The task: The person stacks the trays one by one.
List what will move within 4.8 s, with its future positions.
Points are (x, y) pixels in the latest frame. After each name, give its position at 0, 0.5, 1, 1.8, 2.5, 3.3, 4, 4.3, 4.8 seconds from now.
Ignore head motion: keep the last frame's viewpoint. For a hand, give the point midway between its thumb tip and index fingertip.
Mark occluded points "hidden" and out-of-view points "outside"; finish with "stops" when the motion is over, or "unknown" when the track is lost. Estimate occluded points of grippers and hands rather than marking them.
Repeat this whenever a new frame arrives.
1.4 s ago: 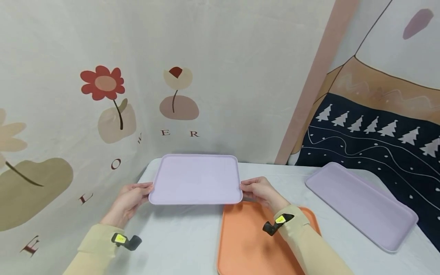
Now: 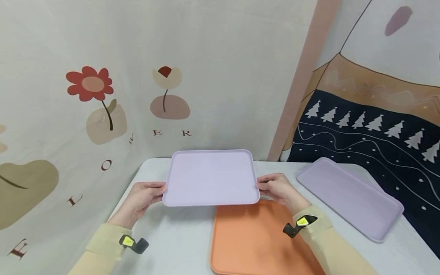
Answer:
lavender rectangular tray: (212, 177) (225, 180) (238, 183) (254, 193) (262, 208) (264, 224) (265, 232) stops
left hand: (160, 188) (173, 190) (184, 193) (199, 202) (206, 218) (207, 234) (207, 241) stops
right hand: (250, 184) (263, 189) (278, 195) (298, 207) (308, 223) (312, 240) (312, 248) stops

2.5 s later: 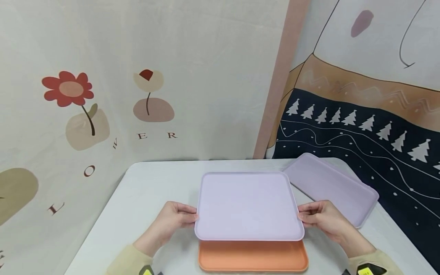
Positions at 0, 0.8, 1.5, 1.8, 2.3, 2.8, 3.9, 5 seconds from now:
lavender rectangular tray: (247, 205) (250, 220) (251, 227) stops
left hand: (192, 217) (194, 233) (194, 240) (194, 242) (194, 243) (193, 239) (197, 199) (222, 181)
right hand: (291, 216) (295, 232) (295, 240) (296, 241) (297, 242) (298, 239) (335, 222) unknown

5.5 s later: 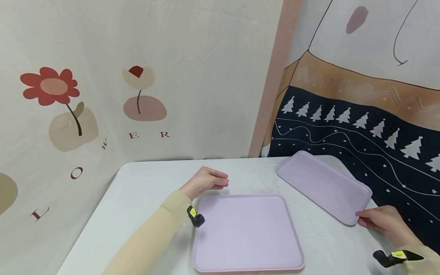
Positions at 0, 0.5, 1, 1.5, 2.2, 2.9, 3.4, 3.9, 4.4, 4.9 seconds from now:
lavender rectangular tray: (324, 186) (325, 184) (326, 182) (329, 177) (324, 182) (317, 181) (300, 182) (283, 187) (267, 193) (256, 204)
left hand: (222, 181) (229, 179) (242, 175) (262, 169) (271, 167) (263, 169) (247, 175) (229, 184) (212, 196) (201, 211)
right hand: (356, 219) (359, 212) (360, 206) (363, 202) (362, 203) (356, 200) (340, 199) (323, 201) (308, 203) (298, 212)

